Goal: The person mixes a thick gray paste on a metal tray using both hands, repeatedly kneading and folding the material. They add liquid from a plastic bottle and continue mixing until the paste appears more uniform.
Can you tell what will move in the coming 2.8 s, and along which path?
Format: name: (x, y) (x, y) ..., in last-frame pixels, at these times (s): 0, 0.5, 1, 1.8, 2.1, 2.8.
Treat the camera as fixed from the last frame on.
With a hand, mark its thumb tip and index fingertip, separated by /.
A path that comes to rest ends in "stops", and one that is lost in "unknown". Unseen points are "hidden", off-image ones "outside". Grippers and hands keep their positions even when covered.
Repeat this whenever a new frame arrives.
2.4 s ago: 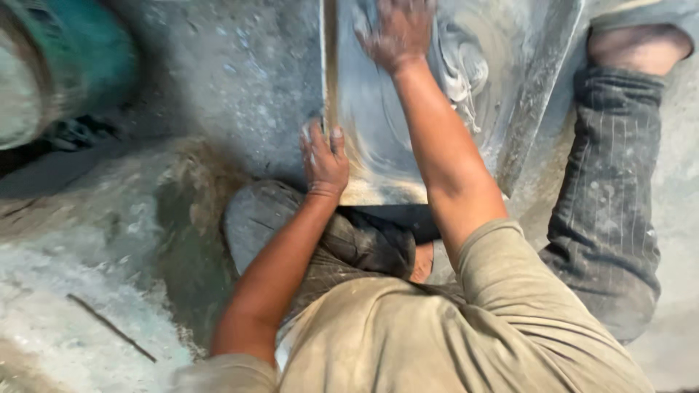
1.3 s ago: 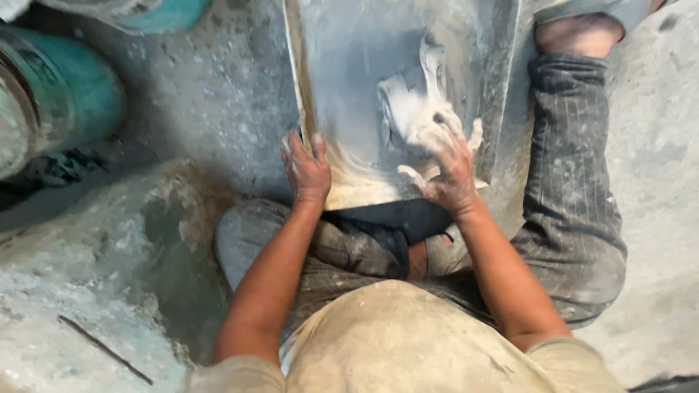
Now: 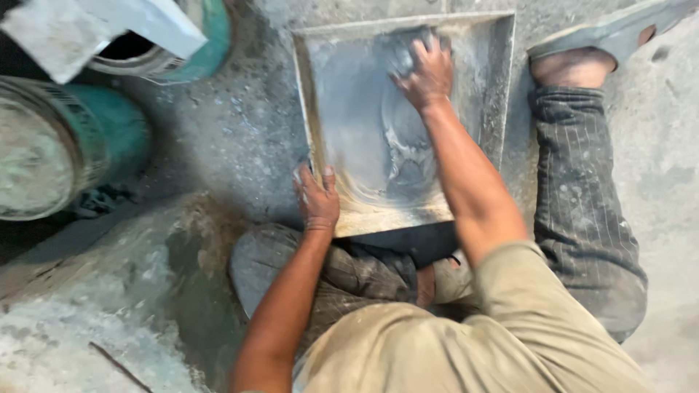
lump of thick gray paste: (408, 93) (424, 119) (420, 136) (420, 144) (412, 121) (428, 150)
right hand: (384, 76)/(409, 35) (358, 119)/(361, 97) (390, 175)/(398, 170) (387, 184)/(391, 158) (344, 105)/(352, 78) (430, 152)/(434, 117)

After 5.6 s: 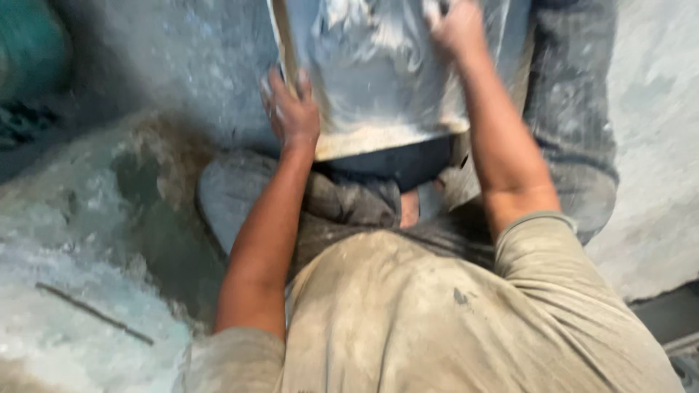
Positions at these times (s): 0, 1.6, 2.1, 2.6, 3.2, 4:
lump of thick gray paste: hidden hidden (377, 37) outside (394, 16) outside
left hand: (306, 69)/(272, 62) (294, 64)/(274, 57) (284, 66)/(271, 61) (296, 89)/(261, 71) (301, 96)/(262, 78) (303, 89)/(266, 71)

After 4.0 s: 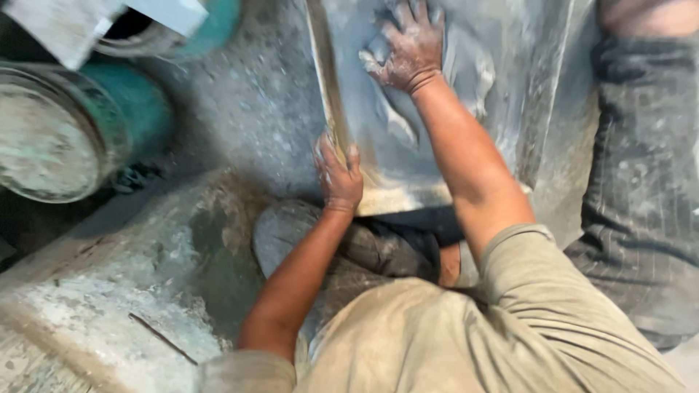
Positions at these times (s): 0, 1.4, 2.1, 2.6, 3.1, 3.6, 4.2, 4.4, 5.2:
lump of thick gray paste: (431, 66) (456, 95) (438, 112) (447, 130) (437, 84) (456, 94) (451, 105) (439, 109) (437, 112)
right hand: (360, 55)/(374, 20) (386, 89)/(390, 73) (425, 51)/(454, 23) (423, 152)/(440, 132) (347, 76)/(357, 42) (468, 122)/(436, 108) (447, 169)/(433, 155) (426, 92)/(433, 111) unknown

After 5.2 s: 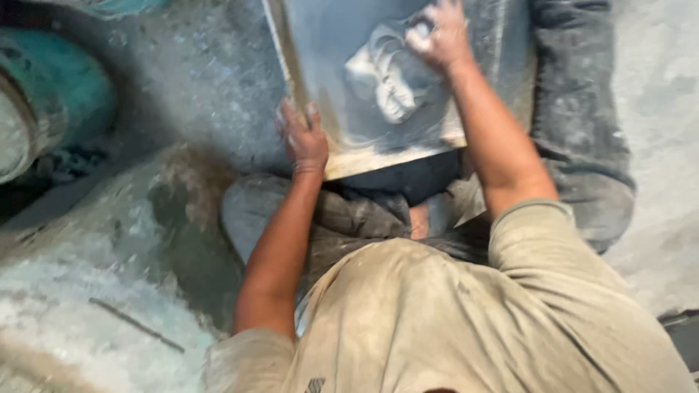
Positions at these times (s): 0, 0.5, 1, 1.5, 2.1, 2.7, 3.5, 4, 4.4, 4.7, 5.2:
lump of thick gray paste: (392, 72) (391, 73) (382, 33) (389, 43) (386, 59) (387, 14) (371, 61) (396, 54) (385, 35) (390, 62) (385, 13)
left hand: (313, 104)/(282, 95) (315, 104)/(288, 94) (314, 104)/(287, 92) (312, 109)/(286, 97) (314, 104)/(286, 95) (314, 105)/(284, 95) (315, 101)/(286, 92) (315, 104)/(287, 95) (311, 119)/(281, 108) (310, 107)/(284, 98) (310, 116)/(282, 105)

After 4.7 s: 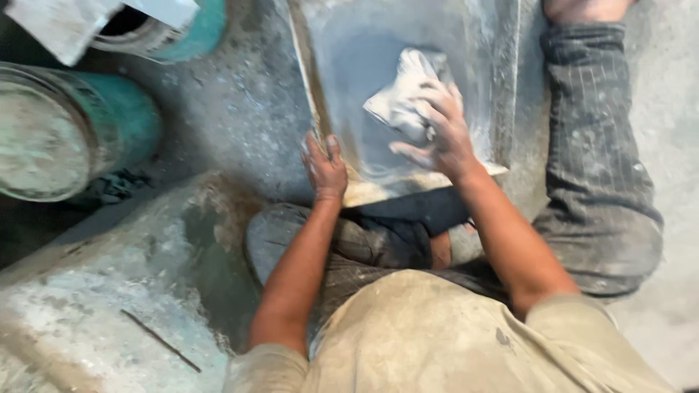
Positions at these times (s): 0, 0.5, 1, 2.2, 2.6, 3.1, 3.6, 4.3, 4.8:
lump of thick gray paste: (408, 96) (406, 46) (427, 88) (390, 70) (413, 108) (394, 76) (408, 97) (387, 82) (376, 80)
left hand: (334, 139)/(310, 131) (334, 147)/(309, 138) (336, 147)/(309, 138) (334, 146)/(306, 138) (333, 129)/(307, 123) (333, 146)/(308, 138) (339, 136)/(314, 128) (347, 113)/(319, 106) outside
right hand: (384, 135)/(390, 91) (382, 45)/(396, 3) (361, 100)/(365, 82) (362, 62)/(356, 42) (417, 136)/(402, 132) (337, 56)/(346, 13) (360, 131)/(374, 93) (396, 126)/(407, 100) (402, 132)/(409, 104)

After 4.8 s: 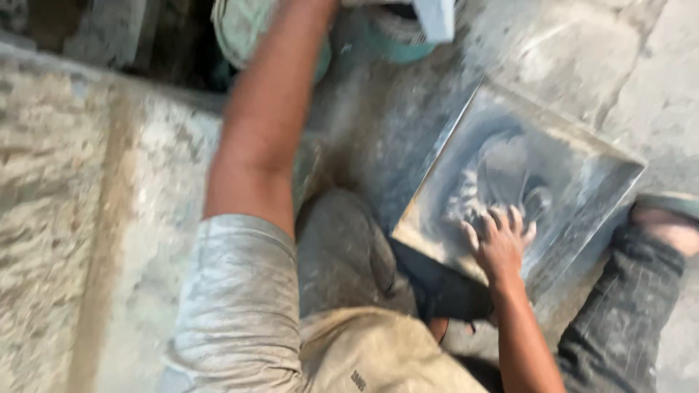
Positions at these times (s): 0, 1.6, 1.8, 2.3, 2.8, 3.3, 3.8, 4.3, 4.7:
lump of thick gray paste: (497, 180) (577, 292) stops
clear plastic bottle: hidden hidden (550, 205) (496, 216) (442, 186) (435, 186) (436, 181) (435, 174) (420, 165)
small white bottle cap: hidden hidden hidden (537, 198) (508, 221) (496, 228) (509, 220) (538, 223) (514, 222)
right hand: (468, 227)/(488, 212) (486, 221)/(551, 197) (484, 207)/(578, 204) (442, 239)/(492, 220) (518, 225)/(514, 221) (496, 222)/(495, 219) (488, 225)/(505, 207) (527, 221)/(529, 218) (506, 223)/(515, 217)

